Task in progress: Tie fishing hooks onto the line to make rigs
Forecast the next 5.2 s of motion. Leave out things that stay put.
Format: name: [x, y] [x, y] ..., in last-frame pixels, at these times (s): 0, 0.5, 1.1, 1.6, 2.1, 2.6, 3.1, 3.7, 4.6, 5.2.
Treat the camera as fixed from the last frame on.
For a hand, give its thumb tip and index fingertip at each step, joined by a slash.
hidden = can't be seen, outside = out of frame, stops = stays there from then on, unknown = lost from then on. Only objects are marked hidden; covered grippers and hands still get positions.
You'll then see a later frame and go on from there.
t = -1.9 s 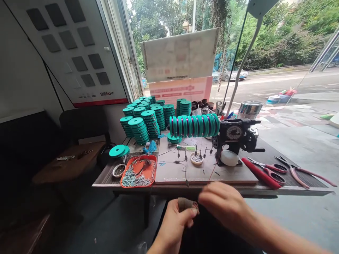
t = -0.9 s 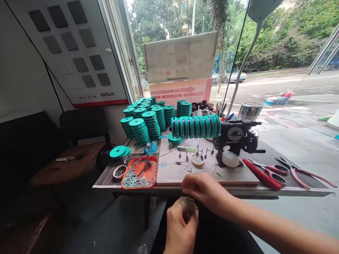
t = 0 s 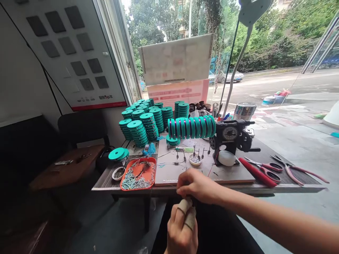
fishing line rig with small fittings: [193, 186] [192, 187] [196, 186] [199, 186] [197, 181] [200, 187] stops
thin red thread: [209, 186] [207, 186] [207, 186] [207, 185] [211, 176] [206, 185] [212, 188] [212, 187] stops
left hand: [190, 214]/[197, 207] [201, 216]/[198, 214] [190, 215]/[198, 208] [201, 218]/[198, 216] [194, 217]/[202, 210] [198, 215]/[195, 214] [203, 219]/[204, 224] [193, 212]/[194, 214] [203, 219]/[208, 223] [191, 207]/[193, 213]
right hand: [179, 193]/[180, 196] [211, 230]/[200, 227] [177, 196]/[179, 201] [212, 234]/[200, 230] [189, 211]/[191, 220] [208, 220]/[198, 220] [209, 234]/[214, 250] [183, 196]/[182, 200] [209, 235]/[214, 253] [176, 197]/[176, 199]

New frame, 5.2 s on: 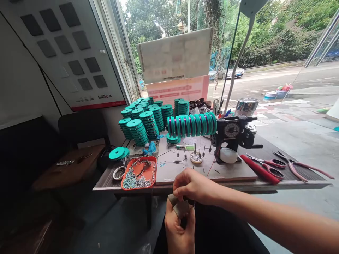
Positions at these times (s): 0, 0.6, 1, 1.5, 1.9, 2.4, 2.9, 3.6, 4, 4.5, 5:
fishing line rig with small fittings: [199, 186] [196, 185] [199, 184] [199, 184] [200, 184] [200, 183] [197, 181] [204, 181] stops
thin red thread: [212, 183] [211, 181] [212, 187] [212, 186] [211, 185] [211, 184] [214, 175] [215, 172] stops
left hand: [192, 205]/[194, 211] [201, 213]/[202, 215] [204, 215]/[206, 220] [188, 208]/[190, 205] [188, 207]/[193, 202] [202, 212]/[202, 215] [199, 213]/[205, 214] [205, 212]/[205, 217] [205, 213]/[206, 218] [208, 211]/[203, 222] [208, 212]/[201, 221]
right hand: [176, 196]/[177, 198] [208, 209]/[213, 215] [214, 247]/outside [172, 191]/[174, 193] [169, 189]/[172, 191] [228, 238]/[237, 246] [207, 205]/[197, 211] [209, 211]/[206, 215] [208, 214]/[206, 215] [211, 213]/[209, 217] [212, 214]/[210, 217]

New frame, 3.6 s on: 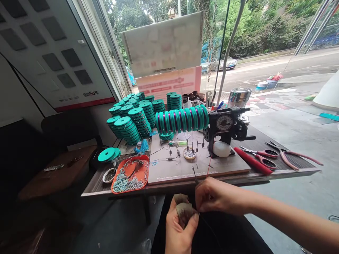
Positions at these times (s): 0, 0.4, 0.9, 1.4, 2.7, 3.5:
left hand: [198, 214]/[199, 219] [198, 215]/[200, 220] [201, 213]/[196, 225] [201, 213]/[194, 224] [202, 215]/[195, 230] [203, 218]/[199, 224]
right hand: [202, 212]/[200, 216] [201, 216]/[199, 216] [205, 214]/[203, 218] [205, 214]/[203, 218] stops

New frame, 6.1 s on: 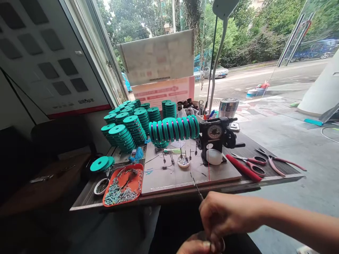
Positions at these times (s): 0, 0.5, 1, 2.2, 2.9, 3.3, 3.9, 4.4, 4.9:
thin red thread: [209, 178] [209, 179] [207, 191] [207, 192] [206, 193] stops
right hand: [212, 247]/[215, 246] [213, 243]/[213, 248] [213, 230]/[212, 229] [203, 227]/[205, 235] [203, 225]/[205, 235] [203, 226]/[204, 232] [202, 226]/[204, 234] [206, 220]/[209, 234] [200, 226]/[202, 233]

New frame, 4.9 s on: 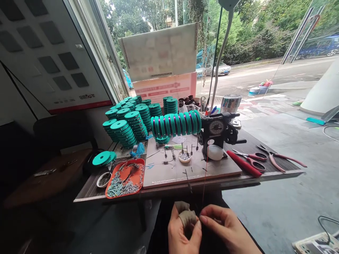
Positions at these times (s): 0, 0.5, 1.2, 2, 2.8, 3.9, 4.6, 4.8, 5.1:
fishing line rig with small fittings: [191, 189] [198, 189] [194, 189] [192, 188] [191, 189] [194, 188] [194, 188] [185, 189] [181, 178]
thin red thread: [204, 186] [207, 186] [205, 185] [205, 186] [205, 186] [204, 186] [204, 187] [203, 175] [196, 174]
left hand: [200, 220]/[203, 226] [204, 220]/[206, 228] [202, 217]/[204, 226] [204, 218]/[201, 221] [203, 219]/[200, 225] [202, 220]/[200, 225] [200, 218]/[201, 225] [197, 217]/[198, 221] [183, 211]/[182, 218]
right hand: [200, 216]/[201, 224] [208, 223]/[210, 229] [198, 214]/[201, 223] [214, 216]/[213, 218] [210, 215]/[208, 212] [214, 224]/[214, 222] [212, 228]/[212, 240] [193, 221]/[192, 226] [176, 208]/[178, 214]

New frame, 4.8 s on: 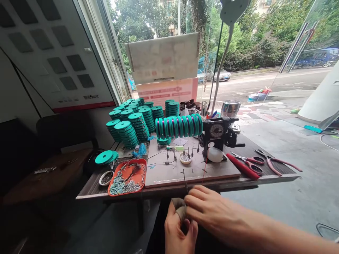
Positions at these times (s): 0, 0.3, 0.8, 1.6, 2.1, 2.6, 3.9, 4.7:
fishing line rig with small fittings: [186, 188] [183, 178] [184, 182] [187, 188] [199, 187] [197, 188] [196, 189] [182, 177]
thin red thread: [204, 175] [197, 173] [199, 178] [202, 186] [205, 188] [206, 189] [206, 188] [201, 173]
left hand: [198, 214]/[199, 219] [185, 208]/[183, 216] [181, 206]/[187, 201] [199, 214]/[197, 218] [206, 215]/[202, 219] [208, 217]/[206, 221] [208, 220]/[204, 217] [189, 208]/[189, 211]
right hand: [194, 218]/[193, 223] [178, 205]/[179, 212] [178, 190]/[176, 196] [204, 216]/[205, 215] [202, 219]/[200, 228] [216, 229]/[214, 241] [215, 226]/[216, 241] [179, 201]/[181, 208]

